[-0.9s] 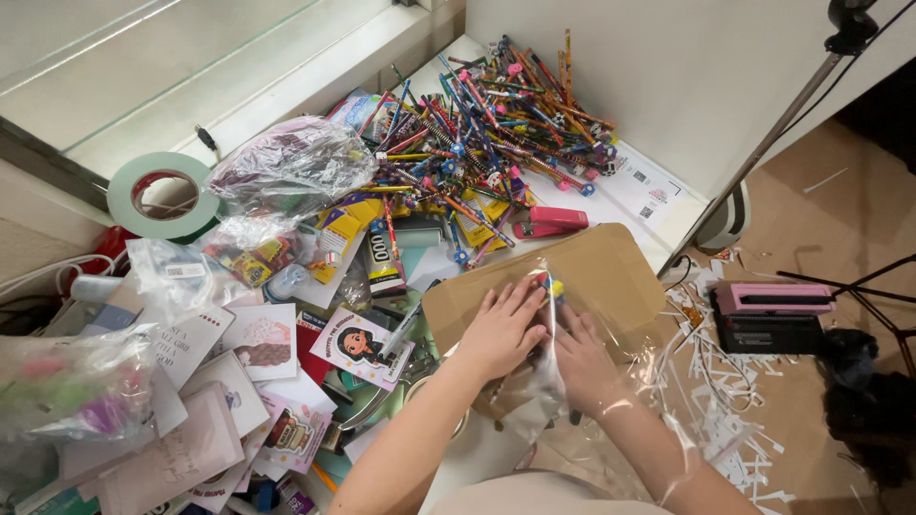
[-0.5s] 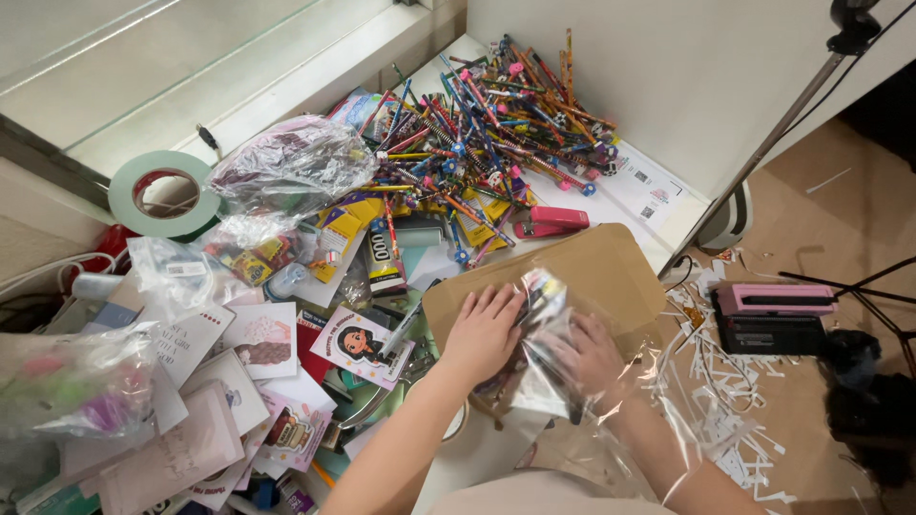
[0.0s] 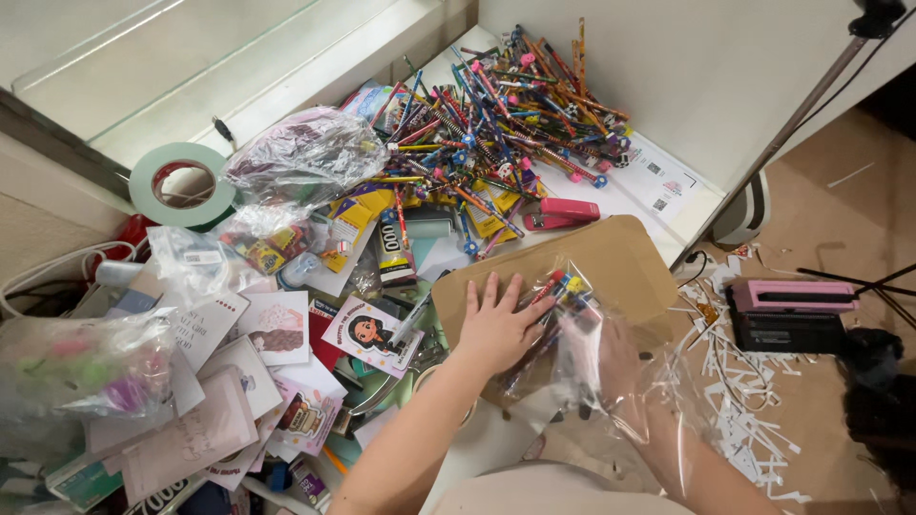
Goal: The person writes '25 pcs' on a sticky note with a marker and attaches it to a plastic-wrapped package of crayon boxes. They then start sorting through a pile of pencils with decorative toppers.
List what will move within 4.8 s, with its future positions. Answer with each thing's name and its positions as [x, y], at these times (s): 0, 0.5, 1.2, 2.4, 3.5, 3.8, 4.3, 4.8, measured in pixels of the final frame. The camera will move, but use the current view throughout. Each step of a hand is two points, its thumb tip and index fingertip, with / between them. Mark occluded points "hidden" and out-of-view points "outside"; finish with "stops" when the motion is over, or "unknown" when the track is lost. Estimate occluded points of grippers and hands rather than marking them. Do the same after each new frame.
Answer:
clear plastic bag: [601, 369] [601, 363] [602, 352] [594, 359] [583, 353] stops
left hand: [543, 335]/[552, 308] [538, 308]/[550, 292] [536, 320]/[545, 291] [545, 334]/[551, 302] [533, 300]/[528, 287] [535, 296]/[528, 287] [540, 290]/[539, 279] [546, 296]/[544, 283]
right hand: [567, 350]/[562, 331] [549, 347]/[561, 308] [549, 334]/[554, 297] [562, 342]/[567, 322] [573, 329]/[562, 320] [575, 334]/[563, 310] [548, 334]/[554, 299] [553, 329]/[559, 287]

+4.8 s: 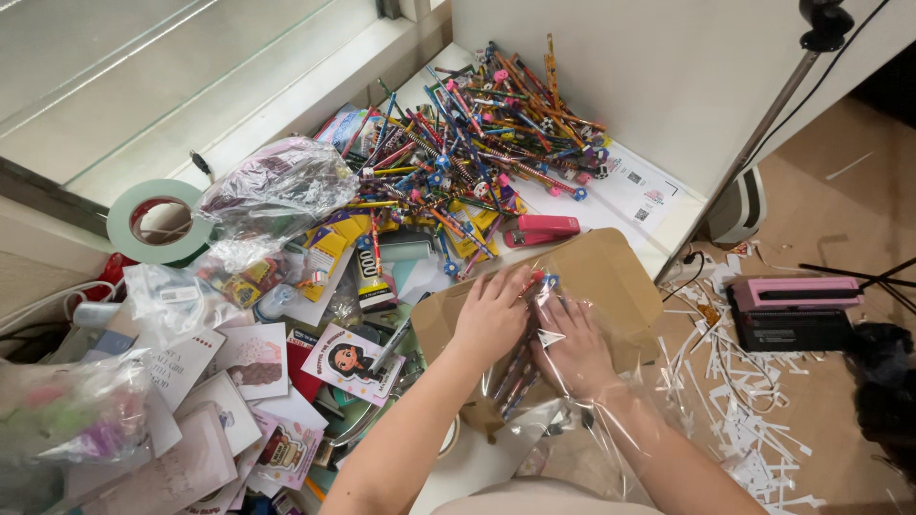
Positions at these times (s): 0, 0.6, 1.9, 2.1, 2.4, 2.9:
left hand: [526, 319]/[523, 306] [515, 314]/[508, 300] [555, 285]/[547, 283] [551, 285]/[548, 267] [540, 280]/[533, 259] [544, 289]/[530, 273]

